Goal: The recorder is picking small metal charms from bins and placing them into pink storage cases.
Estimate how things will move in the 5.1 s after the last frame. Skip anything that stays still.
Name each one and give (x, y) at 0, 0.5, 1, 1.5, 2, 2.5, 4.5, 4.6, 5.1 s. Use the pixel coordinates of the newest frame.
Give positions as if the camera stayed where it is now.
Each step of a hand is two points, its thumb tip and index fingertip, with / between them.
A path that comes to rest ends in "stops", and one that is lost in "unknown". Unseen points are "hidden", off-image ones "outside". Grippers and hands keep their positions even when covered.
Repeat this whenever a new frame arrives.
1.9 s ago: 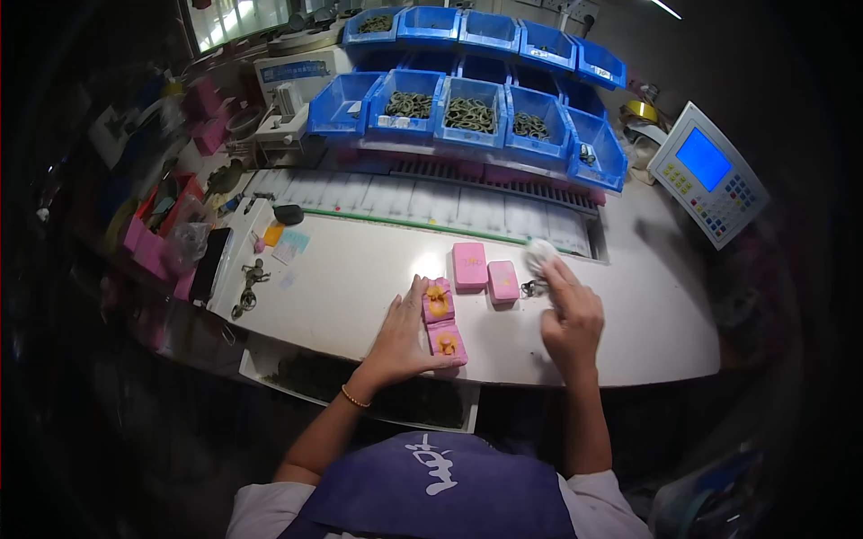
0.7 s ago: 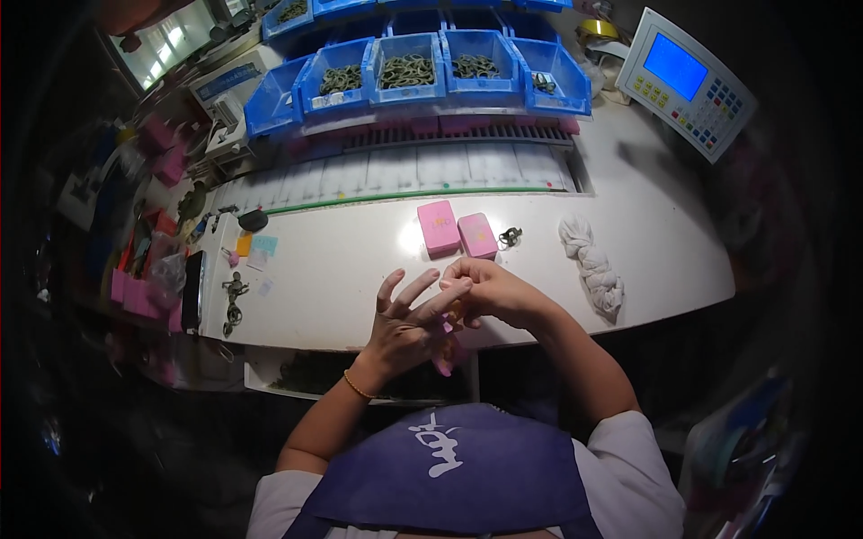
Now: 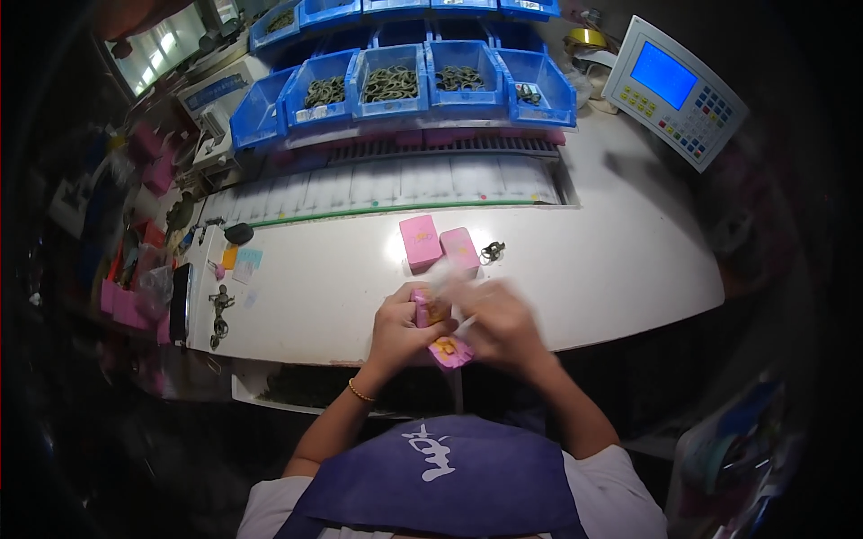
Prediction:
pink rubber mold case: (440, 327) (429, 316) (437, 321) (370, 312) (340, 256) (362, 176) (261, 198) stops
knotted white cloth bundle: (456, 294) (563, 273) stops
dark green ring charm: (492, 251) (492, 251) (492, 251) (492, 251) (495, 255) (496, 254) (420, 315) (422, 323) (438, 341)
left hand: (448, 326)/(432, 313) (433, 304)/(427, 288) (437, 329)/(441, 311) (382, 305)/(366, 284) (350, 268)/(333, 248) (370, 182)/(351, 172) (417, 325)/(431, 331) (419, 333)/(433, 344) (419, 332)/(440, 352)
right hand: (483, 316)/(464, 279) (446, 349)/(437, 326) (444, 333)/(444, 299) (486, 303)/(487, 282) (497, 266)/(501, 251) (509, 261)/(513, 255) (448, 361)/(449, 358) (458, 339)/(452, 318) (449, 347)/(444, 333)

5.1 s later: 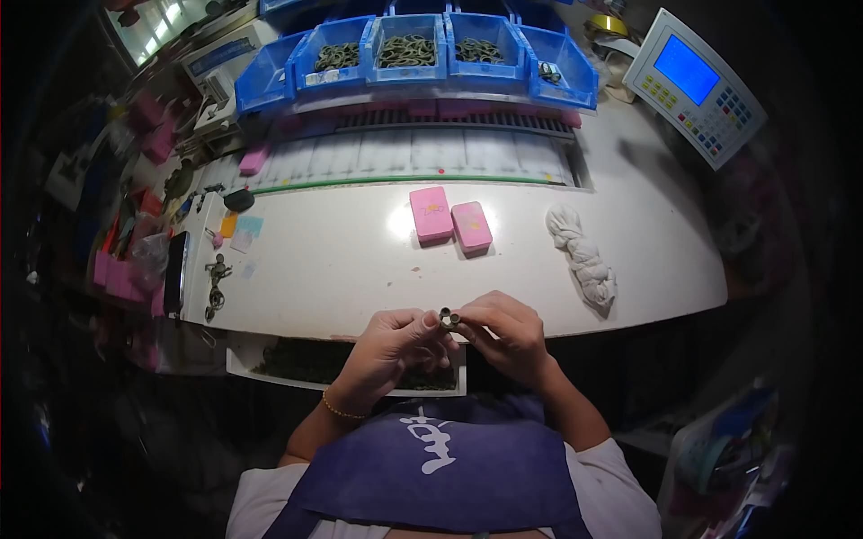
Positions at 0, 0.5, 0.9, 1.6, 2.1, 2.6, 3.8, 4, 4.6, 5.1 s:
small pink rubber mold case: (471, 226) (471, 226) (471, 226) (471, 226) (473, 230) (465, 243) (442, 288) (438, 295) (442, 299) (445, 297)
dark green ring charm: (449, 319) (447, 318) (449, 315) (435, 294) (325, 80) hidden hidden hidden hidden hidden
left hand: (429, 309)/(450, 331) (422, 301)/(443, 327) (430, 304)/(439, 321) (421, 296)/(422, 288) (316, 92)/(314, 94) (452, 258)/(448, 232) (441, 319)/(432, 273) (444, 314)/(435, 279) (453, 314)/(437, 287) (453, 316)/(435, 287)
right hand: (459, 326)/(456, 311) (457, 331)/(458, 317) (464, 330)/(461, 315) (484, 304)/(474, 292) (460, 262)/(487, 212) (478, 270)/(488, 232) (438, 310)/(453, 286) (442, 318)/(449, 274) (456, 317)/(448, 271) (460, 306)/(460, 265)

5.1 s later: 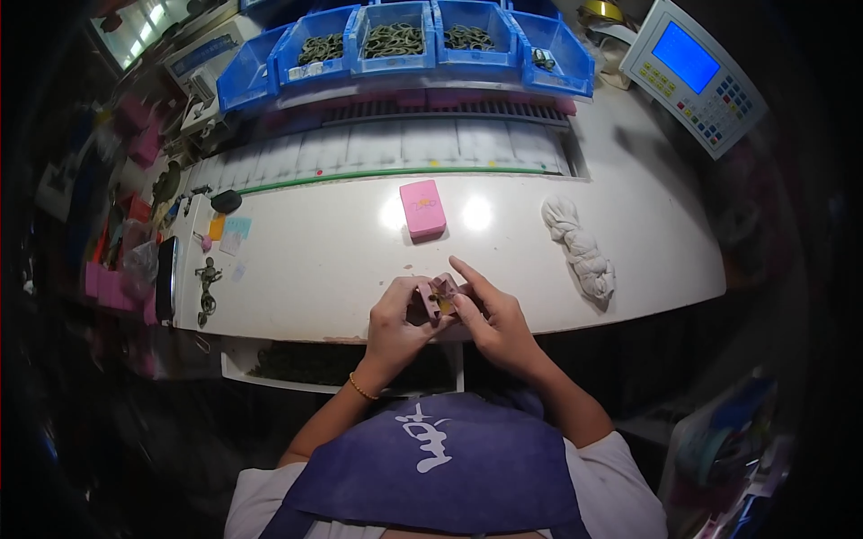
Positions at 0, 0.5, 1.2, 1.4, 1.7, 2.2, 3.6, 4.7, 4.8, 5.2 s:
small pink rubber mold case: (440, 296) (431, 297) (426, 299) (434, 297) (425, 294) (421, 291) (442, 291) (442, 309) (439, 309) (433, 310)
left hand: (449, 313)/(430, 285) (432, 307)/(412, 264) (413, 300)/(406, 270) (423, 303)/(418, 274) (417, 302)/(409, 270) (412, 296)/(404, 304) (438, 293)/(433, 306) (456, 335)/(458, 330) (451, 336)/(452, 334) (447, 340)/(443, 343)
right hand: (455, 304)/(454, 261) (444, 303)/(448, 264) (438, 305)/(444, 261) (434, 299)/(434, 270) (424, 291)/(427, 284) (427, 292)/(422, 275) (450, 292)/(443, 268) (463, 271)/(438, 248) (466, 283)/(447, 259) (460, 287)/(449, 271)

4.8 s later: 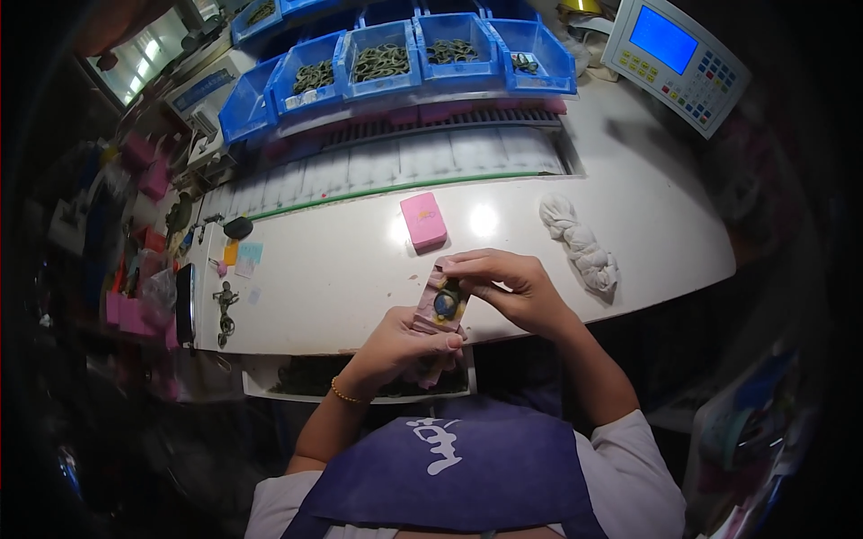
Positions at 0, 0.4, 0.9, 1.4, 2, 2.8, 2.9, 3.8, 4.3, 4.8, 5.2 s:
small pink rubber mold case: (440, 313) (436, 315) (434, 320) (435, 301) (453, 190) (432, 122) stops
large pink rubber mold case: (423, 221) (423, 221) (423, 221) (423, 221) (423, 221) (423, 221) (423, 221) (412, 282) (446, 294) (437, 299) (435, 301)
left hand: (457, 339)/(459, 338) (454, 343)/(450, 347) (454, 324)/(455, 328) (412, 287)/(451, 288) (413, 260)/(447, 254) (410, 279)/(422, 273) (426, 261)/(408, 245) (423, 298)/(394, 262) (452, 317)/(436, 276) (450, 317)/(430, 280) (450, 319)/(431, 284)
right hand: (467, 287)/(446, 266) (461, 292)/(450, 278) (458, 269)/(441, 261) (475, 294)/(459, 254) (476, 196)/(474, 185) (450, 130)/(449, 118) (455, 146)/(456, 130) (443, 325)/(448, 300) (453, 318)/(450, 270) (452, 315)/(455, 271) (430, 274)/(424, 275)

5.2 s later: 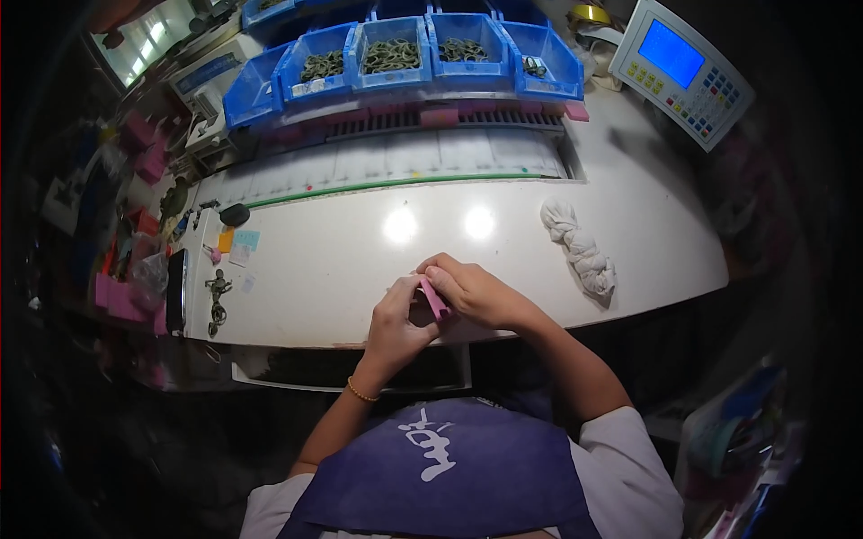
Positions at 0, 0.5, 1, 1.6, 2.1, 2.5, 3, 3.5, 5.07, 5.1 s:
large pink rubber mold case: (434, 298) (437, 300) (439, 297) (437, 300) (445, 296) (446, 302) (449, 300) (473, 286) (419, 291) (420, 295)
dark green ring charm: hidden hidden hidden hidden hidden (422, 302) (429, 300) hidden (499, 240) (499, 240)
left hand: (447, 318)/(430, 281) (448, 324)/(430, 275) (442, 295)/(428, 262) (427, 295)/(421, 271) (439, 296)/(436, 275) (420, 292)/(413, 274) (416, 286)/(419, 268) (463, 280)/(462, 260) (433, 343)/(392, 256) (433, 341)/(392, 256)
right hand: (431, 270)/(423, 272) (448, 301)/(442, 267) (452, 301)/(441, 262) (455, 301)/(439, 278) (447, 298)/(446, 277) (471, 307)/(465, 285) (474, 302)/(471, 277) (471, 303)/(479, 293) (463, 338)/(458, 321) (467, 336)/(462, 319)

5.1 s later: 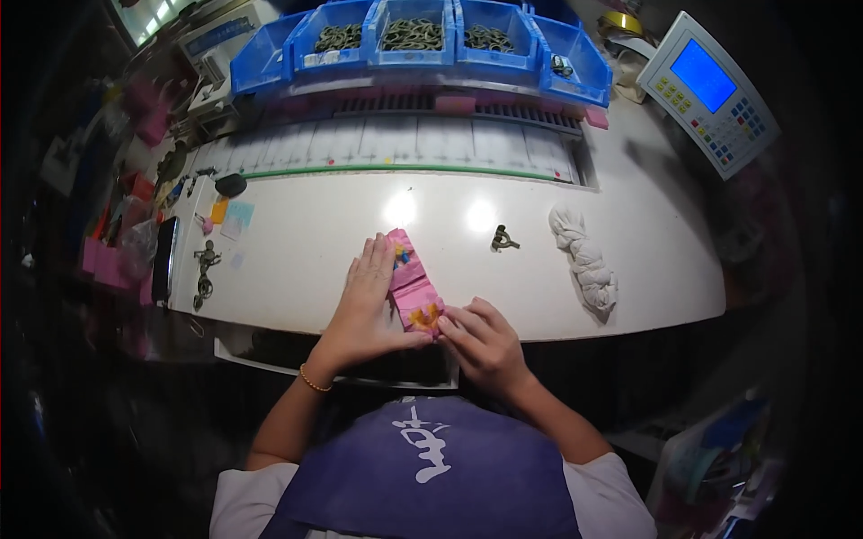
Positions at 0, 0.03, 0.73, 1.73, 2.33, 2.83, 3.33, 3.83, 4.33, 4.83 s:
large pink rubber mold case: (413, 284) (414, 289) (415, 286) (427, 276) (393, 265) (367, 275) stops
knotted white cloth bundle: (584, 259) (584, 259) (443, 294) (602, 261) stops
dark green ring charm: (503, 239) (503, 239) (503, 239) (503, 239) (503, 239) (488, 242) (442, 271) (445, 278) (438, 277) (445, 297)
left hand: (422, 340)/(388, 244) (422, 337)/(388, 244) (426, 325)/(397, 231) (413, 282)/(395, 237) (391, 276)/(379, 257) (452, 299)/(456, 287) (447, 275)/(467, 264) (453, 288)/(467, 277) (442, 285)/(454, 291) (441, 304)/(436, 298)
right hand: (453, 338)/(450, 319) (458, 336)/(455, 318) (470, 322)/(436, 286) (431, 296)/(441, 247) (470, 283)/(470, 259) (501, 254)/(504, 251) (474, 297)/(484, 278) (466, 302)/(470, 299) (424, 359)/(436, 365) (471, 311)/(473, 287)

